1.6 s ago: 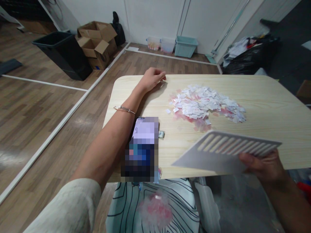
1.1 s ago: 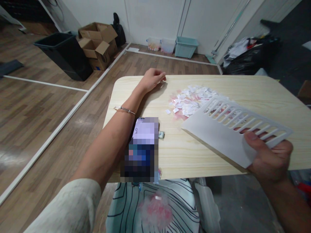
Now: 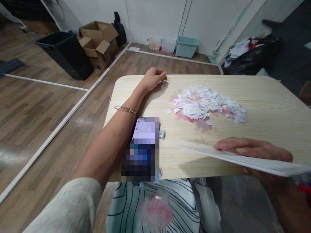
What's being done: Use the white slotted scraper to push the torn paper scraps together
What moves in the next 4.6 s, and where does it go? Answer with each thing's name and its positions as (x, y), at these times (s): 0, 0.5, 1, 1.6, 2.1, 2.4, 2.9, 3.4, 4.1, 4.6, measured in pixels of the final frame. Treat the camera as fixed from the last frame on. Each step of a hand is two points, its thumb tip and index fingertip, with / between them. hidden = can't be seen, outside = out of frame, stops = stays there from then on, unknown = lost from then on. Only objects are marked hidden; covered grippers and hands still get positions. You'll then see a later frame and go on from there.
white slotted scraper: (243, 161) (225, 178) (226, 189) (228, 205) (228, 207) (229, 195) (232, 172) (219, 172) (224, 177) (233, 148)
left hand: (167, 73)/(165, 80) (167, 74)/(165, 80) (167, 73)/(165, 79) (167, 74)/(165, 80) (166, 73)/(165, 80) (166, 73)/(165, 80) (166, 73)/(165, 80) (167, 73)/(165, 80) (168, 72)/(167, 79) (170, 68)/(168, 77)
right hand: (243, 161)/(234, 153) (234, 178)/(218, 170) unknown

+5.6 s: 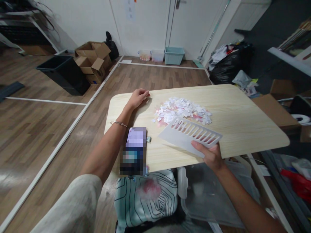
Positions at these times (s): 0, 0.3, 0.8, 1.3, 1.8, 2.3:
white slotted scraper: (190, 136) (205, 137) (202, 139) (201, 140) stops
left hand: (149, 92)/(148, 98) (147, 96)/(147, 103) (146, 97)/(146, 103) (147, 98)/(147, 105) stops
right hand: (190, 140)/(188, 135) (201, 141)/(205, 136) (201, 143)/(205, 139) (201, 144)/(204, 141) (201, 147)/(206, 142) (201, 147)/(204, 143)

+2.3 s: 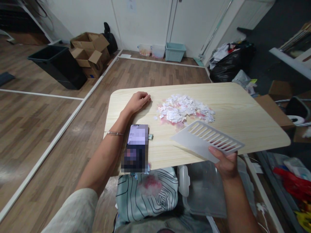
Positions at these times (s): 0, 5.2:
white slotted scraper: (207, 140) (199, 149)
right hand: (207, 145)/(209, 142) (200, 151)/(200, 149)

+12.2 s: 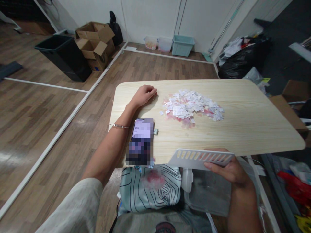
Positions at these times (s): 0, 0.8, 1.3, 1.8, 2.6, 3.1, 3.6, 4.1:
white slotted scraper: (201, 159) (203, 158) (202, 149) stops
left hand: (157, 90)/(155, 97) (156, 90)/(155, 96) (156, 90)/(155, 97) (156, 90)/(156, 97) (152, 89)/(154, 94) (150, 94)/(157, 94) (151, 96)/(156, 95) (151, 97)/(156, 96)
right hand: (203, 161)/(207, 154) (206, 159)/(207, 153) (202, 153)/(199, 152) stops

